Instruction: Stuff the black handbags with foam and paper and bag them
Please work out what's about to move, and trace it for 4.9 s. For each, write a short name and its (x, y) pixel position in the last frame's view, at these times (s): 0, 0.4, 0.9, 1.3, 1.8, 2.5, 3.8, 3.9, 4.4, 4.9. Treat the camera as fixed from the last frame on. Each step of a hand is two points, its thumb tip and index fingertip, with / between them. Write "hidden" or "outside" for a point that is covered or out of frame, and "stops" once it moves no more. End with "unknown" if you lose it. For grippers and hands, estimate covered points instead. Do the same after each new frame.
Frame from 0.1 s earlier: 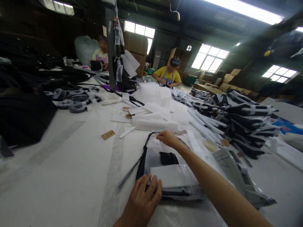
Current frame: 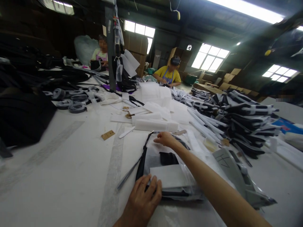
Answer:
black handbag wrapped in white paper: (168, 169) (169, 170) (169, 169) (170, 169) (171, 172) (177, 174) (178, 179) (178, 179) (176, 174) (177, 173)
white foam pad: (171, 176) (173, 177) (173, 176) (173, 176) (178, 176) (181, 177) (183, 181) (183, 181) (180, 182) (181, 178)
clear plastic wrapping strip: (159, 144) (160, 145) (163, 144) (164, 143) (163, 163) (167, 172) (168, 193) (170, 194) (166, 176) (167, 177)
left hand: (155, 195)/(162, 183) (155, 193)/(162, 183) (154, 194)/(161, 182) (152, 191)/(159, 181) (154, 188)/(161, 181) (156, 190)/(167, 184) (163, 185)/(163, 187) (163, 188)/(163, 189) (158, 187)/(162, 189) (162, 180)/(162, 185)
right hand: (154, 141)/(157, 140) (155, 145)/(159, 138) (156, 136)/(160, 138) (158, 146)/(159, 138) (158, 160)/(158, 163) outside (175, 216)/(169, 219) (178, 225)/(170, 223) (164, 172)/(163, 176) (161, 168)/(164, 171)

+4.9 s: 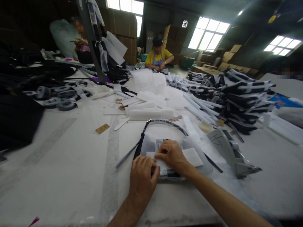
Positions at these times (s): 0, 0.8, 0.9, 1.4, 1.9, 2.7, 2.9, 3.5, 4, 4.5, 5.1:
black handbag wrapped in white paper: (170, 156) (174, 158) (174, 159) (178, 161) (176, 160) (168, 160) (168, 158) (170, 159) (164, 156) (168, 162) (168, 162)
white foam pad: (174, 161) (175, 159) (173, 159) (174, 159) (174, 158) (174, 161) (173, 159) (175, 162) (173, 167) stops
clear plastic wrapping strip: (161, 161) (163, 159) (164, 158) (168, 158) (166, 157) (157, 160) (157, 155) (160, 154) (159, 156) (160, 160) (160, 160)
brown hang tag with string: (102, 129) (102, 129) (102, 129) (102, 129) (102, 129) (102, 129) (102, 129) (102, 129) (101, 130) (101, 125) (111, 168)
left hand: (156, 165)/(156, 169) (164, 176)/(168, 167) (163, 176)/(167, 167) (165, 179)/(168, 167) (163, 177)/(167, 167) (160, 180)/(165, 166) (159, 179)/(164, 166) (167, 177)/(167, 175) (96, 128)/(94, 132) (97, 119)/(96, 123) (106, 140)/(108, 148)
right hand: (156, 154)/(159, 156) (203, 142)/(201, 137) (268, 151)/(263, 149) (248, 154)/(248, 159) (259, 184)/(270, 193) (158, 160)/(158, 153) (159, 155)/(155, 141) (159, 151)/(157, 141) (161, 156)/(156, 147) (158, 144)/(154, 136) (111, 176)/(111, 156)

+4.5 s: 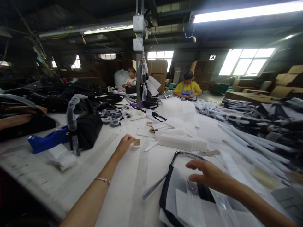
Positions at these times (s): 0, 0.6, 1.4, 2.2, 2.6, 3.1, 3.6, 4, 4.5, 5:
black handbag wrapped in white paper: (201, 202) (201, 202) (201, 202) (201, 202) (201, 202) (201, 202) (201, 203) (197, 200) (195, 204) (197, 205)
brown hang tag with string: (137, 143) (150, 184) (153, 178) (168, 193) (178, 202) (180, 222) (193, 176) (191, 176) (178, 172) (181, 170)
left hand: (136, 137)/(134, 140) (152, 156)/(150, 163) (152, 155)/(150, 159) (172, 183)/(171, 169) (175, 191)/(173, 194) (182, 180)/(181, 188) (169, 163)/(176, 162) (171, 161)/(176, 157) (167, 161)/(168, 166) (167, 164)/(167, 166)
right hand: (191, 178)/(186, 167) (155, 189)/(149, 173) (161, 184)/(161, 181) (177, 182)/(181, 186) (181, 179)/(186, 185) (204, 168)/(203, 178) (177, 164)/(180, 164) (176, 162)/(174, 163) (172, 167)/(171, 165) (184, 177)/(176, 165)

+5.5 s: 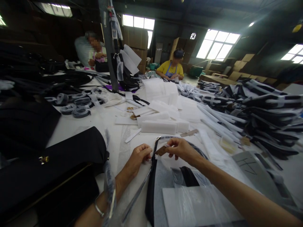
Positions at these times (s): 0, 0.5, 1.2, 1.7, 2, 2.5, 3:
black handbag wrapped in white paper: (184, 189) (184, 189) (184, 189) (184, 189) (184, 189) (183, 196) (185, 197)
brown hang tag with string: (161, 151) (152, 158) (153, 159) (150, 157) (145, 151) (136, 154) hidden
left hand: (152, 149)/(150, 153) (149, 145)/(150, 148) (143, 163)/(154, 151) (150, 151)/(147, 155) (144, 147)/(141, 152) (133, 150)/(129, 153) (150, 163)/(150, 153)
right hand: (165, 151)/(167, 149) (150, 156)/(151, 147) (151, 153)/(147, 150) (149, 148)/(150, 149) (152, 152)/(151, 153) (144, 164)/(145, 160) (211, 182)/(202, 167)

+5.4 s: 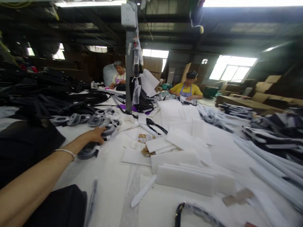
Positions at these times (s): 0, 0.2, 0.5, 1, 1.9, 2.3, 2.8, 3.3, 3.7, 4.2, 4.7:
coiled strap in plastic wrap: (108, 131) (126, 146) (140, 159) outside outside outside outside outside stops
left hand: (104, 141)/(106, 131) (115, 157)/(125, 143) (132, 164)/(138, 155) (192, 215)/(178, 189) outside/(188, 203) outside outside outside outside outside outside/(184, 226)

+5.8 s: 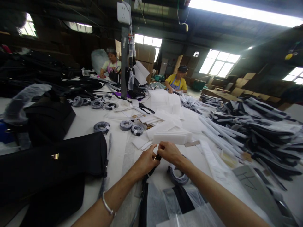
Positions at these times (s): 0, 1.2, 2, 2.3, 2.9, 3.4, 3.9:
black handbag wrapped in white paper: (180, 203) (178, 203) (182, 203) (180, 203) (179, 201) (177, 197) (177, 196)
coiled strap in plastic wrap: (178, 174) (178, 174) (178, 174) (178, 174) (180, 171) (170, 166) (169, 164)
right hand: (161, 152)/(160, 153) (156, 166)/(155, 166) (176, 150)/(175, 144) (174, 153)/(175, 152) (178, 165)/(175, 161) (165, 161)/(164, 151) (190, 144)/(188, 146)

